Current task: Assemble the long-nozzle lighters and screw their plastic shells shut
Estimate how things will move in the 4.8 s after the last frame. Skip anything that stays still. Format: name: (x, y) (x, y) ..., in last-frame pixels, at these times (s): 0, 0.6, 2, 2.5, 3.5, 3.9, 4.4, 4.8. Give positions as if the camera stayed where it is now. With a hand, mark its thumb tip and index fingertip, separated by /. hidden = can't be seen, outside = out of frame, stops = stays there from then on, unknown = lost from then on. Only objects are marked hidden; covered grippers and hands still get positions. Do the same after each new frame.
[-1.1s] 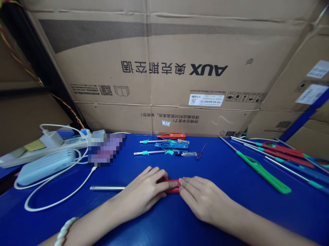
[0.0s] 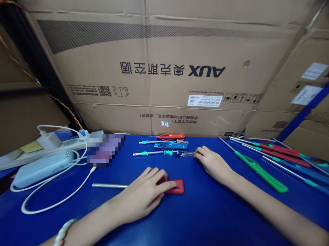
red long-nozzle lighter: (169, 187) (169, 187) (178, 201) (178, 200) (177, 195) (174, 179) (178, 176) (178, 176)
small purple-handled screwdriver: hidden (197, 163) (198, 178) (197, 177) (195, 175) (185, 158) stops
left hand: (161, 191)/(179, 187) (160, 192)/(181, 187) (171, 208)/(183, 203) (171, 208)/(183, 203) (170, 202)/(183, 195) (170, 186)/(175, 181) (179, 180)/(178, 181) (179, 181)/(178, 181)
right hand: (202, 156)/(196, 160) (202, 158)/(200, 158) (195, 177)/(187, 169) (198, 177)/(185, 166) (199, 175)/(184, 165) (184, 153)/(172, 148) (187, 155)/(179, 152) (188, 156)/(179, 152)

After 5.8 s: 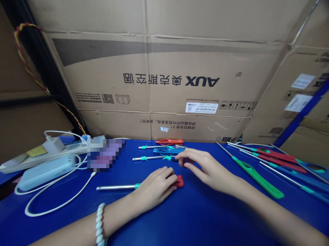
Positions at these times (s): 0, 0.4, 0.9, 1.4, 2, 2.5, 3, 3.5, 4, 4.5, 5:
right hand: (185, 162)/(176, 161) (184, 162)/(179, 164) (184, 160)/(178, 160) (186, 159)/(174, 155) (184, 161)/(177, 160) (183, 161)/(182, 165) (182, 163)/(183, 164) (184, 164)/(182, 165) (187, 161)/(178, 161) (185, 159)/(183, 161) (182, 161)/(184, 163)

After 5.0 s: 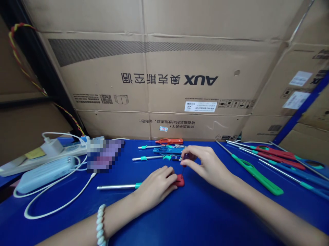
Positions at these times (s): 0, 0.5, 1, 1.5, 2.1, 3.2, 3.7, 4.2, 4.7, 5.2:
red long-nozzle lighter: (177, 180) (177, 180) (176, 181) (171, 183) (176, 180) hidden hidden hidden (245, 169) (245, 169)
small purple-handled screwdriver: (185, 160) (186, 158) (188, 155) (197, 162) (206, 168) hidden hidden hidden (198, 149) (203, 152)
left hand: (178, 185)/(176, 185) (177, 185)/(175, 185) (178, 185)/(175, 185) (169, 173)/(176, 165) (171, 184)/(181, 182) (175, 188)/(183, 189) (176, 188)/(182, 188) stops
right hand: (181, 160)/(183, 162) (180, 159)/(185, 161) (183, 154)/(185, 156) (182, 171)/(179, 175) (179, 181)/(180, 182) unknown

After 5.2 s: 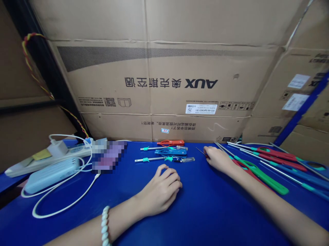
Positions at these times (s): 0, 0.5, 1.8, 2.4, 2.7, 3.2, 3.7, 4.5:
blue plastic shell half: (171, 152) (171, 152) (174, 152) (178, 168) (178, 179) (177, 184) (176, 181) (174, 171)
blue plastic shell half: (171, 154) (171, 154) (174, 155) (177, 172) (178, 184) (177, 189) (176, 188) (181, 181)
metal nozzle with teal trigger and wires: (159, 159) (166, 159) (167, 160) (168, 179) (168, 193) (167, 201) (165, 198) (165, 198)
clear gas tank: (188, 159) (186, 160) (185, 161) (191, 182) (192, 196) (194, 203) (197, 202) (197, 202)
left hand: (179, 188)/(182, 190) (164, 164)/(168, 160) (167, 164)/(169, 159) (166, 188)/(173, 179) (163, 204)/(173, 188) (161, 214)/(171, 198) (167, 191)/(172, 177) (167, 175)/(171, 166)
right hand: (210, 156)/(206, 154) (189, 160)/(186, 158) (184, 166)/(180, 160) (193, 187)/(185, 177) (198, 202)/(187, 190) (198, 205)/(188, 201) (187, 188)/(179, 174) (182, 174)/(179, 168)

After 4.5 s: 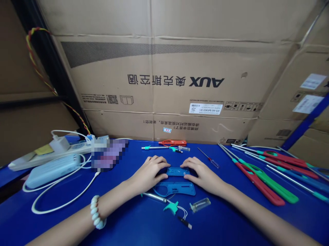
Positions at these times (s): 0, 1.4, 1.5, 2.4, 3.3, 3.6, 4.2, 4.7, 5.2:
clear gas tank: (200, 205) (201, 203) (204, 200) (208, 183) (200, 174) (189, 177) (191, 182) (193, 183) (195, 189)
tiny pink plastic part: hidden hidden hidden hidden (183, 175) (178, 173) (181, 179) (182, 183) (185, 187)
left hand: (168, 175)/(172, 166) (174, 186)/(173, 192) (172, 183)/(173, 188) (185, 172)/(183, 175) (186, 173)/(184, 176) (183, 172)/(179, 173) (185, 178)/(181, 180) (187, 183)/(180, 179) (187, 184)/(186, 189)
right hand: (184, 175)/(180, 169) (206, 211)/(203, 203) (209, 209)/(207, 201) (215, 185)/(212, 185) (201, 177)/(201, 176) (188, 180)/(188, 179) (188, 185)/(185, 179) (188, 186)/(187, 184) (189, 188)/(185, 190)

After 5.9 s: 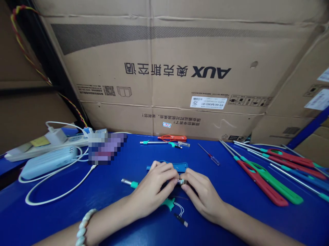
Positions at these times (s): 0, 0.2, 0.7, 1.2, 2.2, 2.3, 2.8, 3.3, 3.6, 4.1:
metal nozzle with teal trigger and wires: (167, 202) (167, 202) (167, 202) (167, 202) (167, 202) (170, 205) (162, 209) (160, 202) (160, 196) (161, 196)
clear gas tank: (184, 182) (182, 183) (182, 186) (181, 188) (188, 174) (190, 171) (188, 169) (186, 177) (183, 180) (183, 182)
tiny pink plastic part: (179, 181) (178, 183) hidden hidden (183, 174) (185, 171) (184, 169) (179, 177) (176, 181) (176, 183)
left hand: (178, 178)/(176, 188) (177, 179)/(175, 190) (176, 183)/(177, 191) (175, 184)/(177, 193) (177, 182)/(177, 187) (181, 192)/(180, 196) (177, 182)/(176, 189) (172, 176)/(175, 181) (174, 180)/(175, 183) (174, 180)/(174, 186)
right hand: (183, 184)/(180, 187) (182, 185)/(179, 189) (182, 188)/(180, 193) (181, 189)/(181, 196) (186, 175)/(183, 180) (189, 172)/(186, 176) (187, 172)/(184, 174) (184, 178)/(184, 178) (183, 183)/(179, 181) (183, 185)/(179, 184)

